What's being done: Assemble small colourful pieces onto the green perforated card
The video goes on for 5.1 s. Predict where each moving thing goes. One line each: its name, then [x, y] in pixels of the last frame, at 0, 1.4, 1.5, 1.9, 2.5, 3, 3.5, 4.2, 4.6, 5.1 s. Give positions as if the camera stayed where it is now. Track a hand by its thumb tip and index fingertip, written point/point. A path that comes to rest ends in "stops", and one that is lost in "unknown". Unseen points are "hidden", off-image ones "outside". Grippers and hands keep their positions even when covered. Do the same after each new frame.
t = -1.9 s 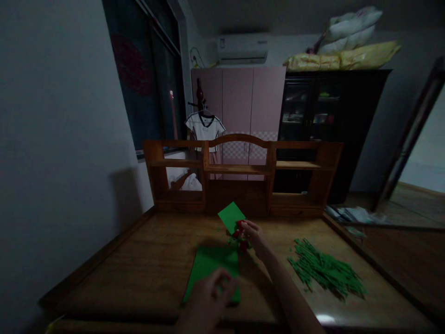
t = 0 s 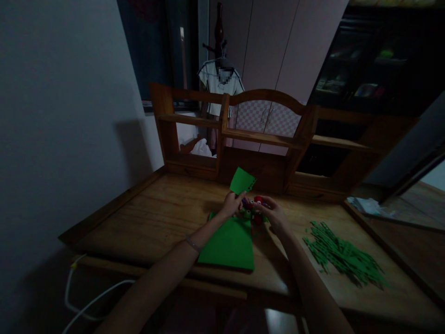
green perforated card: [241, 182] [247, 186] [248, 186] [251, 191] [252, 193] [254, 194] [254, 194] [255, 198] [256, 200] [255, 197]
left hand: [245, 193]/[244, 205] [251, 197]/[247, 207] [251, 197]/[247, 206] [252, 199]/[252, 201] [252, 197]/[254, 202] [252, 197]/[255, 201] [252, 198]/[254, 202] [253, 202]/[255, 204] stops

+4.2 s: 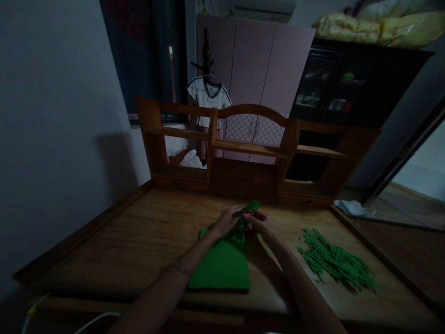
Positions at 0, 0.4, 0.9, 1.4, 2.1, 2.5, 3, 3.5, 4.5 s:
green perforated card: [248, 209] [248, 211] [247, 208] [247, 207] [247, 206] [247, 206] [247, 206] [245, 204] [242, 201]
right hand: [248, 216]/[247, 218] [247, 218]/[248, 219] [246, 216]/[248, 219] [247, 216]/[248, 218] [247, 218]/[247, 218] [248, 218]/[246, 216] [247, 218]/[248, 217] [249, 215]/[250, 217] [258, 208]/[254, 207]

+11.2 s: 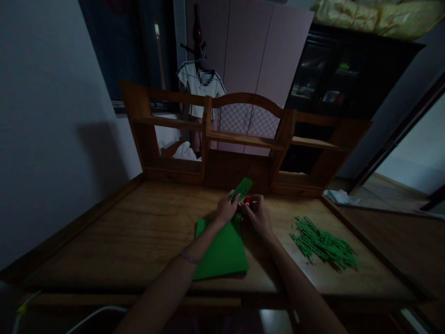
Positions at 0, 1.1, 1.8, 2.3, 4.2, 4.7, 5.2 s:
green perforated card: [241, 190] [241, 189] [239, 186] [236, 185] [231, 184] stops
red craft punch: [248, 201] [248, 203] [247, 204] [264, 203] [262, 211] stops
left hand: [240, 195]/[241, 194] [240, 196]/[241, 197] [240, 194]/[239, 205] [237, 193]/[236, 204] [232, 191]/[232, 202] stops
right hand: [246, 205]/[250, 200] [248, 204]/[248, 201] [244, 206]/[245, 201] [260, 201]/[261, 202] [263, 206]/[261, 208] [253, 206]/[254, 206] [251, 208]/[252, 205]

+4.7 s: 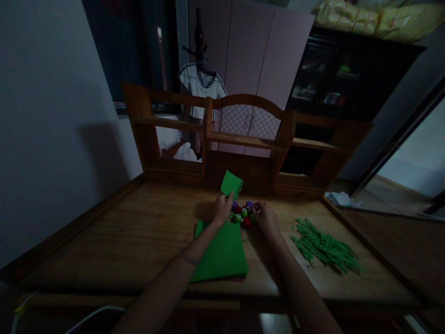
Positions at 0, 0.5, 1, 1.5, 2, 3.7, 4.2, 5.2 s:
green perforated card: [232, 185] [231, 184] [232, 184] [230, 183] [230, 188] [236, 189] [226, 182] [249, 179]
purple craft punch: [257, 210] [254, 208] [254, 208] [255, 206] [263, 194] [251, 200] [200, 251] [191, 269]
left hand: [233, 192]/[232, 203] [233, 193]/[232, 203] [233, 193]/[232, 203] [234, 193]/[232, 203] [239, 196]/[239, 203] [242, 197]/[242, 199] [233, 187]/[235, 192] [251, 186]/[251, 191]
right hand: [253, 208]/[254, 207] [250, 209]/[252, 206] [250, 211]/[251, 205] [251, 208]/[254, 202] [267, 197]/[267, 192] [257, 198]/[252, 198] [204, 266]/[201, 242] [187, 290]/[187, 251]

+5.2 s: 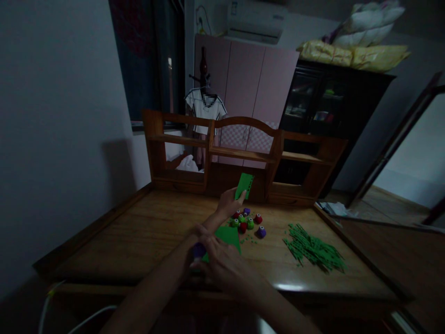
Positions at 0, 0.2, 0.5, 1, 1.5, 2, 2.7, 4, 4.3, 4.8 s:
green perforated card: [244, 186] [245, 192] [237, 180] [228, 179] [226, 190] [234, 200] [229, 200] [231, 197] stops
purple craft punch: [199, 251] [210, 236] [192, 258] [202, 239] [252, 197] [256, 199] [251, 202] [245, 204] stops
left hand: [246, 192]/[246, 196] [246, 196]/[246, 199] [241, 187]/[242, 193] [234, 184]/[234, 191] [231, 195]/[232, 203] [239, 206]/[237, 214] [237, 206]/[235, 214] [236, 204]/[237, 211] [238, 204]/[238, 209] [236, 204]/[237, 212]
right hand: [196, 268]/[196, 239] [206, 253]/[208, 228] [190, 278]/[194, 232] [205, 245]/[206, 216] [252, 200]/[251, 196] [255, 200]/[256, 198] [255, 201]/[252, 203] [245, 206]/[244, 201] [244, 209]/[242, 205] [244, 207]/[242, 205]

